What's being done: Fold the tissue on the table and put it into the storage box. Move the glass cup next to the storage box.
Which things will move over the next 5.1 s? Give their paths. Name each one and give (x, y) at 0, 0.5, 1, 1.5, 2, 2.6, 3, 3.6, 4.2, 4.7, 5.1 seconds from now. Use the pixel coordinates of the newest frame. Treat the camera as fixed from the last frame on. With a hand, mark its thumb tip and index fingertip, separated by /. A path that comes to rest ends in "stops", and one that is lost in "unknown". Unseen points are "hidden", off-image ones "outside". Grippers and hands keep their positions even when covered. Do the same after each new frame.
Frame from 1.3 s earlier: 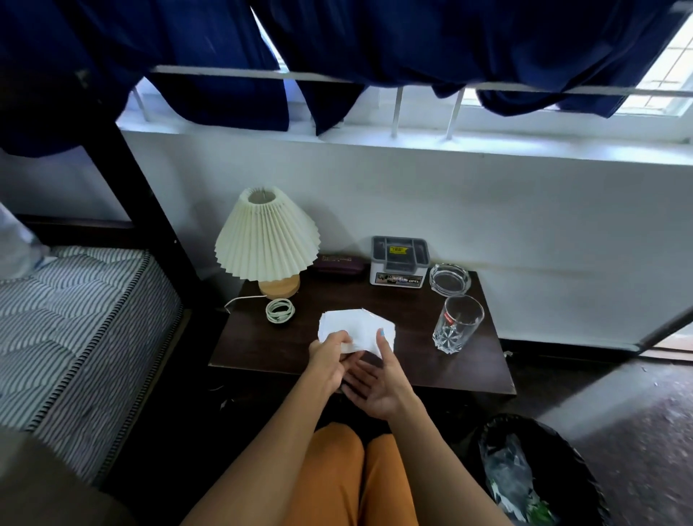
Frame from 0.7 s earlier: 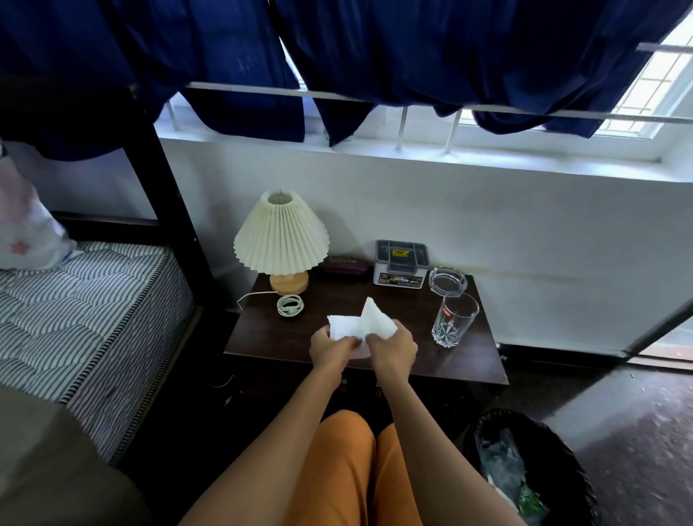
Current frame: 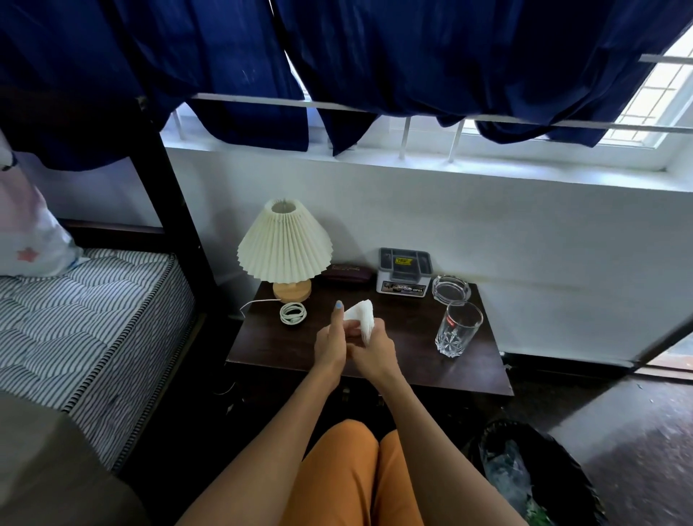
white paper tissue: (361, 319) (364, 330) (372, 327) (418, 277) (432, 255) (424, 260) (417, 264) (426, 262) stops
left hand: (341, 307)/(364, 328) (358, 332)/(342, 327) (360, 333)/(366, 317) (381, 294)/(384, 288) (406, 276)/(406, 270) (404, 278)/(403, 274) (398, 282)/(396, 279) (393, 280)/(390, 277) (419, 308)/(419, 314) (443, 310)/(439, 309) (446, 311)/(457, 319)
right hand: (348, 345)/(359, 329) (368, 338)/(363, 337) (380, 326)/(392, 317) (431, 280)/(429, 269) (431, 267)/(433, 248) (423, 266)/(423, 265) (418, 264)/(426, 258) (434, 249)/(440, 253) (501, 306)/(487, 308) (443, 330)/(467, 319) (443, 334)/(462, 320)

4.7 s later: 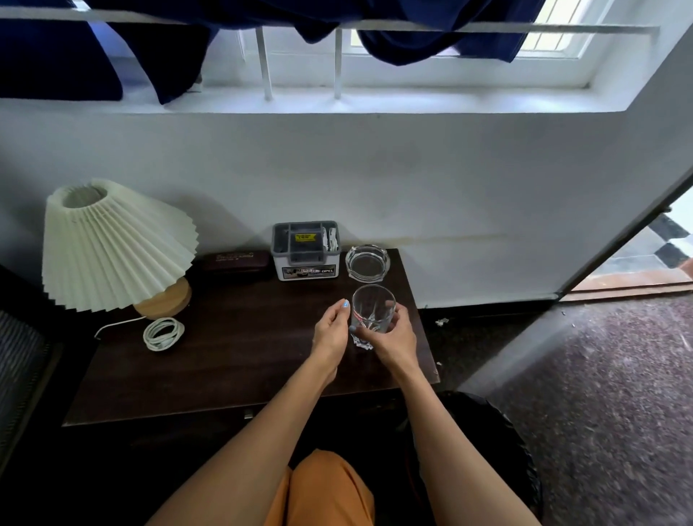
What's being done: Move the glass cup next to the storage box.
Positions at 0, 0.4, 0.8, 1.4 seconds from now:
clear glass cup: (371, 316) (371, 313) (374, 286) (375, 243)
left hand: (347, 303)/(346, 299) (353, 301)/(367, 308) (354, 277)/(368, 284) (357, 227)/(367, 238)
right hand: (350, 328)/(381, 304) (352, 331)/(375, 307) (355, 298)/(378, 280) (357, 252)/(380, 239)

